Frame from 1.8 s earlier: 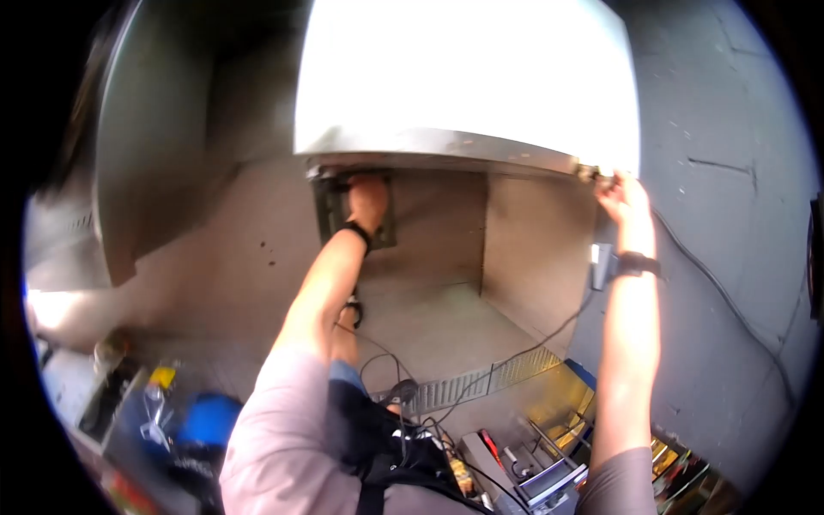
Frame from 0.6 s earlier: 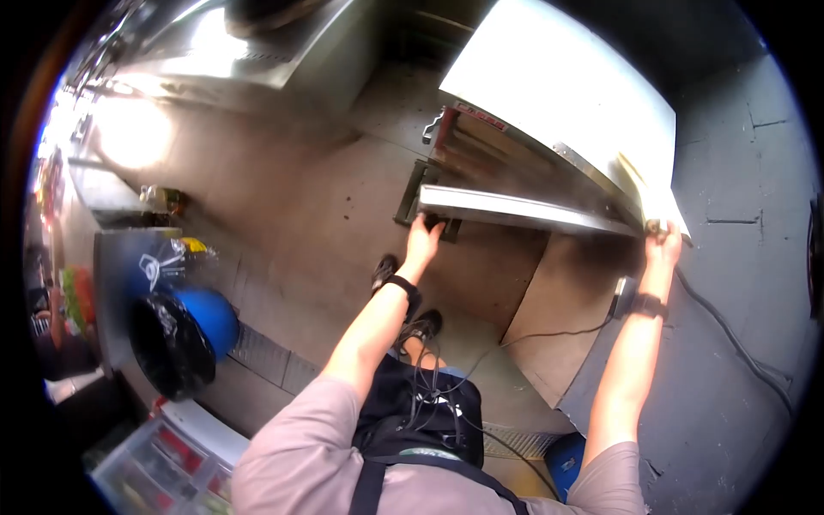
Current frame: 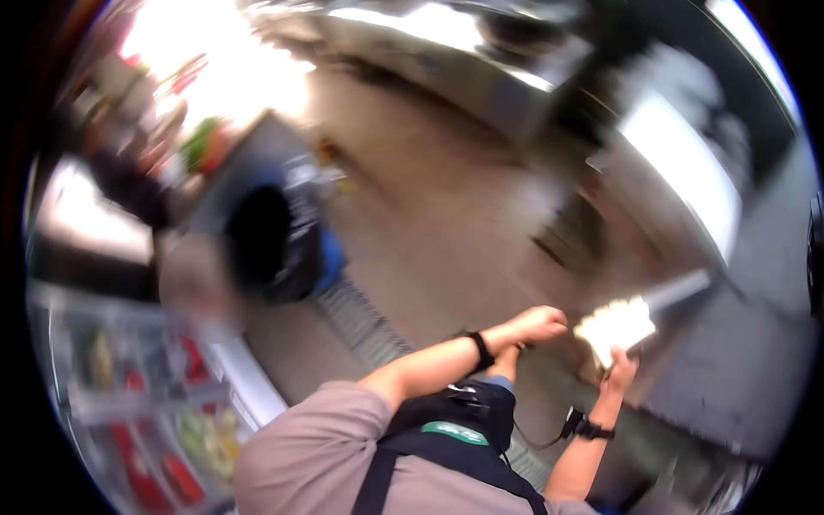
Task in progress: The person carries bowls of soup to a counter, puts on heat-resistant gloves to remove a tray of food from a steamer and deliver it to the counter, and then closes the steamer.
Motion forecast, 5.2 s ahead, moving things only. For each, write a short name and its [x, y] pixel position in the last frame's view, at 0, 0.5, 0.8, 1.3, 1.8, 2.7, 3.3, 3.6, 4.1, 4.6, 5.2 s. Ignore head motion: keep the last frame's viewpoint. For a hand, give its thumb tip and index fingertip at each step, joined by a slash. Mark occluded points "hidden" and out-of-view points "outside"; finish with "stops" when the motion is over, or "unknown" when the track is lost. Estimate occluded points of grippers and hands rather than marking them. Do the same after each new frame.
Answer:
cream heat-resistant glove: [621, 327] [437, 290] [489, 340] outside hidden [328, 496] outside outside outside [658, 421] [664, 269]
cream heat-resistant glove: [608, 330] [409, 287] [437, 306] outside hidden [317, 461] hidden outside outside [417, 264] [559, 137]
left hand: [563, 330]/[563, 327] [434, 342]/[434, 283] [427, 402]/[450, 387] outside outside outside [163, 506]/outside outside/[188, 514] outside [446, 206]/[560, 112] [574, 137]/[599, 127]
right hand: [615, 348]/[624, 334] [448, 358]/[441, 331] [484, 355]/[483, 322] outside/[535, 514] outside outside/[355, 503] unknown

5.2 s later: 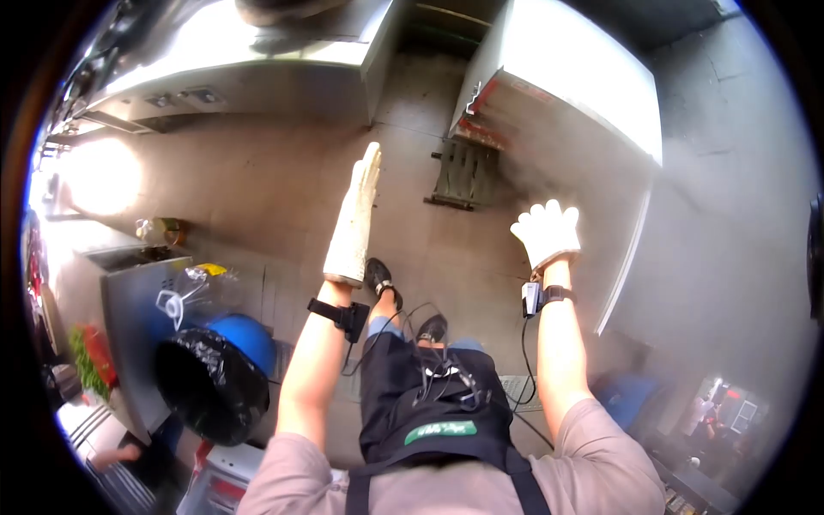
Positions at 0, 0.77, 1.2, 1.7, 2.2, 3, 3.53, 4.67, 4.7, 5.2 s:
cream heat-resistant glove: [547, 234] [520, 134] [516, 147] [507, 195] [559, 216] [563, 249] [531, 349] [611, 410] [614, 409] [589, 417]
cream heat-resistant glove: [354, 219] [417, 169] [413, 181] [461, 159] [458, 157] [443, 175] [485, 200] [660, 291] [657, 291] [597, 307]
metal tray of rice: hidden hidden hidden [514, 156] [512, 161] [501, 184] [525, 258] [657, 347] [657, 348] [625, 360]
left hand: [370, 199]/[395, 163] [413, 159]/[428, 146] [410, 161]/[426, 150] [473, 136]/[479, 140] [470, 134]/[471, 139] [463, 157]/[467, 163] [509, 205]/[499, 214] [669, 300]/[665, 300] [666, 301]/[662, 301] [613, 310]/[615, 308]
right hand: [535, 233]/[532, 227] [518, 139]/[516, 136] [509, 146]/[511, 138] [492, 189]/[491, 177] [550, 206]/[557, 199] [552, 230]/[562, 222] [527, 338]/[531, 339] [616, 406]/[615, 412] [619, 403]/[616, 409] [595, 411]/[598, 415]

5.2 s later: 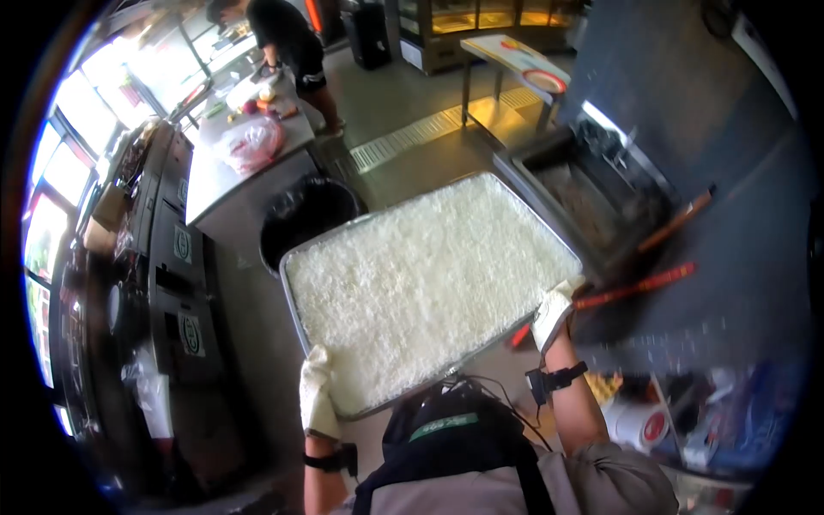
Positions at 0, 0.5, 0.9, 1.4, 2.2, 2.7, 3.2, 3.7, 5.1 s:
cream heat-resistant glove: [554, 313] [542, 367] [551, 398] [582, 421] [615, 360] [638, 262] [670, 206] [682, 179] [696, 146]
cream heat-resistant glove: [317, 394] [300, 463] [302, 498] outside [486, 272] [559, 142] [614, 114] [642, 118] [673, 116]
metal tray of rice: [425, 290] [409, 361] [418, 395] [468, 429] [576, 277] [604, 186] [643, 151] [662, 144] [684, 126]
left hand: [317, 362]/[323, 348] [307, 441]/[314, 427] [305, 474]/[311, 459] outside/[351, 499] [511, 239]/[508, 246] [574, 142]/[571, 150] [625, 116]/[624, 123] [648, 120]/[647, 124] [677, 117]/[676, 118]
right hand: [540, 306]/[549, 290] [527, 375]/[535, 358] [544, 388]/[562, 379] [602, 400]/[603, 403] [606, 342]/[609, 341] [633, 254]/[636, 260] [665, 200]/[669, 206] [679, 176]/[682, 180] [699, 144]/[697, 144]

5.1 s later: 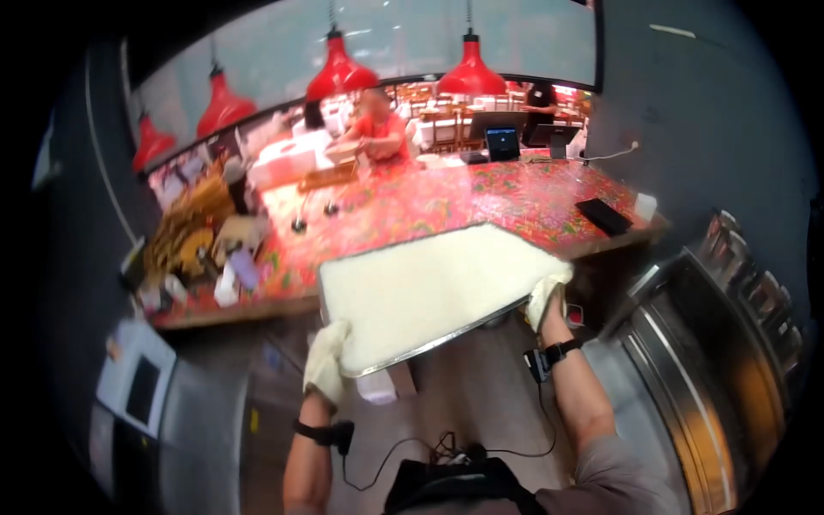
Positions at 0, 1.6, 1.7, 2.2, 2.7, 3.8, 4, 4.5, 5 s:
cream heat-resistant glove: [545, 296] [585, 483] outside hidden hidden hidden hidden hidden hidden
cream heat-resistant glove: [326, 362] [598, 466] outside hidden hidden hidden hidden hidden hidden
left hand: [345, 327]/[353, 320] [617, 483]/[615, 498] outside unknown
right hand: [561, 275]/[543, 266] [591, 487]/[600, 481] outside unknown

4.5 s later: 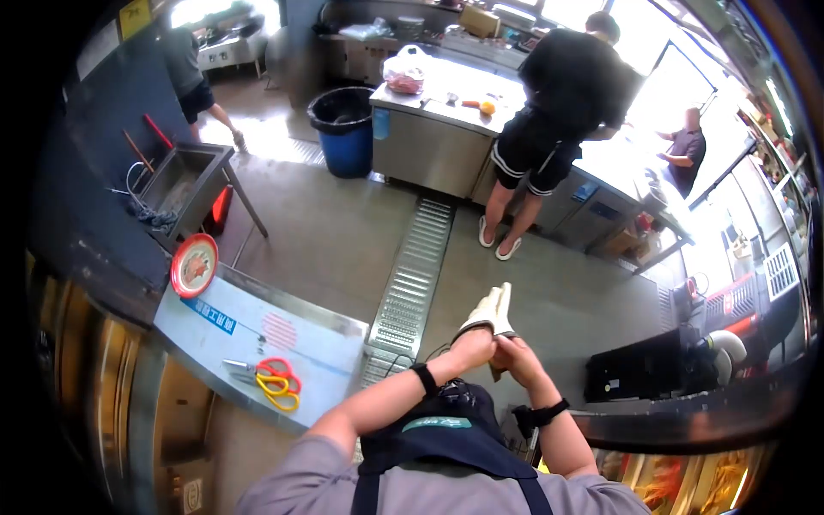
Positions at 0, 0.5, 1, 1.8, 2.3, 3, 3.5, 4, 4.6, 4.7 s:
cream heat-resistant glove: [500, 313] [366, 201] [290, 167] [232, 95] [217, 84] [215, 89] [222, 70] [231, 69] [233, 60] [237, 57]
cream heat-resistant glove: [482, 317] [355, 200] [284, 164] [228, 94] [216, 82] [214, 88] [222, 68] [230, 68] [233, 58] [236, 56]
left hand: [494, 336]/[497, 317] [355, 191]/[353, 194] [277, 157]/[278, 160] [222, 92]/[223, 92] [211, 83]/[211, 85] [210, 95]/[209, 98] [217, 74]/[218, 76] [226, 71]/[226, 73] [228, 66]/[228, 66] [230, 63]/[231, 63]
right hand: [497, 338]/[490, 339] [441, 170]/[435, 173] [363, 113]/[363, 119] [248, 63]/[247, 68] [263, 60]/[263, 62] [269, 60]/[273, 58] [265, 64]/[269, 63] [261, 55]/[264, 58] [274, 54]/[273, 57] [278, 56]/[277, 59]

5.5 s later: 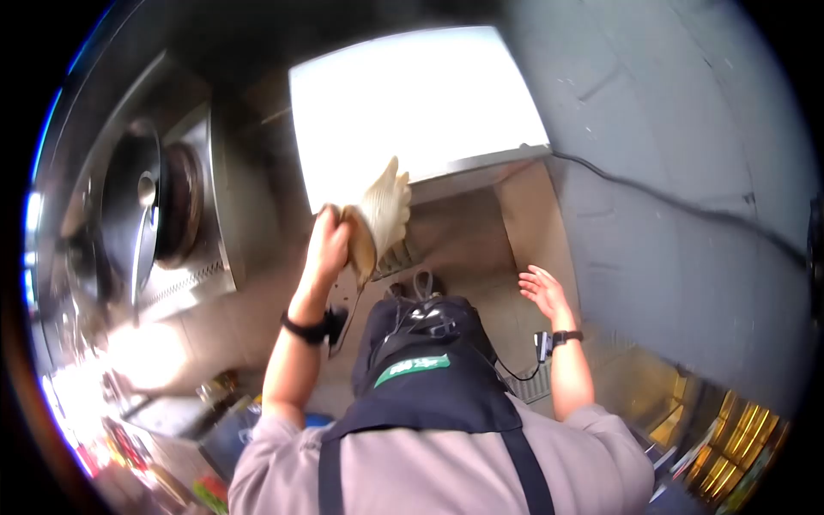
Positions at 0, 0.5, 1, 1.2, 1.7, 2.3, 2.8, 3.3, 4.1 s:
cream heat-resistant glove: [382, 219] [473, 124] [493, 67] [493, 67] [493, 67] hidden hidden hidden hidden
cream heat-resistant glove: [373, 211] [473, 114] [493, 55] [493, 55] [493, 55] hidden hidden hidden hidden
left hand: [345, 227]/[348, 220] [479, 185]/[486, 166] [525, 357]/[527, 347] [561, 395]/[563, 388] [602, 396]/[600, 390] [650, 439]/[648, 436] [667, 456]/[665, 454] [653, 466]/[652, 464] outside
right hand: [537, 275]/[529, 271] [479, 445]/[476, 439] [468, 455]/[466, 450] [487, 474]/[485, 471] [529, 490]/[527, 486] [546, 491]/[544, 488] [598, 505]/[596, 503] [607, 506]/[604, 504] outside

